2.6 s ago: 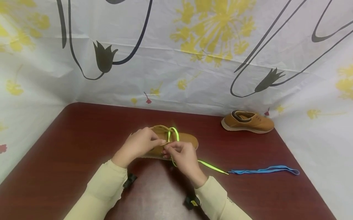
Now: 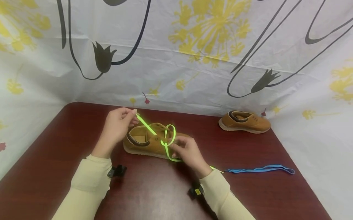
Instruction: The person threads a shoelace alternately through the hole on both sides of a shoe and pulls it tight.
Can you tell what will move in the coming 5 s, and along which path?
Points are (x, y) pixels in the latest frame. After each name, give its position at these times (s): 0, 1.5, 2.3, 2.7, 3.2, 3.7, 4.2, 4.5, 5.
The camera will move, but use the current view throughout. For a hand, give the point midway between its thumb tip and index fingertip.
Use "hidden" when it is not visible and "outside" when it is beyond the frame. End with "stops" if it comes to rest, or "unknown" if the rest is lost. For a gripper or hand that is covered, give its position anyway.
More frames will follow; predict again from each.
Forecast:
neon green shoelace: (165, 142) (162, 138) (166, 144) (166, 145) (166, 146) (167, 149) (167, 153) (166, 157) (166, 160)
left hand: (140, 113) (113, 107) (119, 119) (126, 128) (126, 132) (135, 128) (147, 122) (156, 122) (161, 127)
right hand: (171, 145) (174, 143) (214, 168) (211, 172) (210, 171) (209, 179) (198, 190) (201, 188) (189, 170)

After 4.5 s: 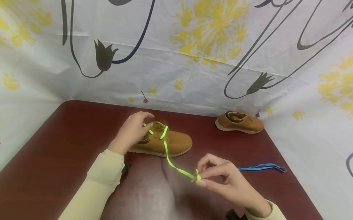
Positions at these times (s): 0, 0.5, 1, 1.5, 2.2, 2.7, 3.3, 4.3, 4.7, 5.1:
neon green shoelace: (167, 154) (168, 156) (166, 152) (168, 139) (170, 136) stops
left hand: (156, 121) (160, 126) (163, 126) (163, 127) (162, 126) (162, 125) (163, 126) (163, 126) (162, 129) (163, 130)
right hand: (201, 183) (190, 167) (177, 146) (171, 125) (169, 114) (167, 116) (166, 118) (166, 121) stops

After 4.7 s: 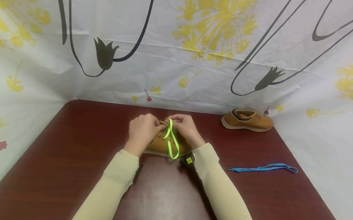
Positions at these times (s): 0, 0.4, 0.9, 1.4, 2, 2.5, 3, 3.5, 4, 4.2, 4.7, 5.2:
neon green shoelace: (172, 135) (171, 135) (171, 135) (168, 134) (166, 134) (164, 132) (156, 131) (152, 134) (150, 136) (149, 137) (150, 137) (149, 133)
left hand: (165, 129) (167, 130) (163, 130) (159, 132) (149, 134) (138, 136) (129, 147) (119, 160) (109, 169) (106, 171) (107, 160) (124, 153)
right hand: (169, 121) (169, 121) (170, 121) (168, 123) (168, 127) (169, 127) (168, 128) (168, 128) (167, 129) (167, 129) (168, 128) (166, 121)

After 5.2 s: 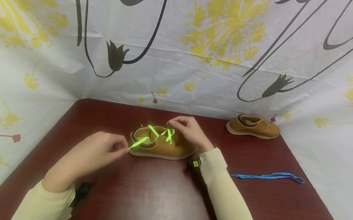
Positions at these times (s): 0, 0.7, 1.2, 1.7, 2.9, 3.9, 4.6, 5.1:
neon green shoelace: (155, 134) (156, 133) (158, 131) (162, 127) (161, 130) (162, 132) (166, 138) (168, 140)
left hand: (129, 152) (145, 140) (157, 131) (163, 137) (164, 142) (167, 141) stops
right hand: (172, 123) (172, 124) (161, 128) (164, 124) (166, 135) (167, 133) (167, 135) (168, 137)

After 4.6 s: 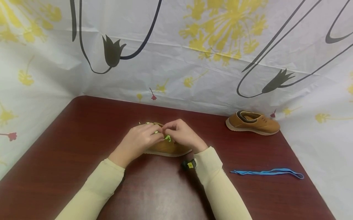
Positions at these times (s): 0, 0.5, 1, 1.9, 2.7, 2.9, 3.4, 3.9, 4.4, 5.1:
neon green shoelace: (164, 135) (167, 137) (167, 138) (166, 134) (160, 133) (160, 135) (157, 139) (152, 140) (155, 140) (157, 139)
left hand: (166, 137) (167, 138) (167, 139) (166, 138) (162, 142) (160, 145) (151, 157) (130, 155) (131, 169) (158, 142)
right hand: (166, 133) (167, 134) (167, 136) (171, 132) (168, 139) (168, 139) (168, 139) (168, 139) (175, 122) (172, 124)

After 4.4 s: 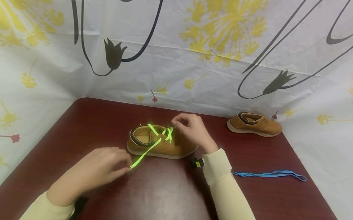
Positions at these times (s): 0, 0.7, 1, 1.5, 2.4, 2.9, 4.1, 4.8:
neon green shoelace: (156, 141) (157, 141) (169, 134) (168, 134) (165, 138) (163, 135) (165, 136) (158, 139)
left hand: (132, 170) (159, 143) (170, 140) (171, 139) (165, 141) (160, 141) (160, 137) (156, 133)
right hand: (175, 123) (173, 126) (172, 126) (172, 129) (168, 130) (166, 130) (167, 129) (168, 126)

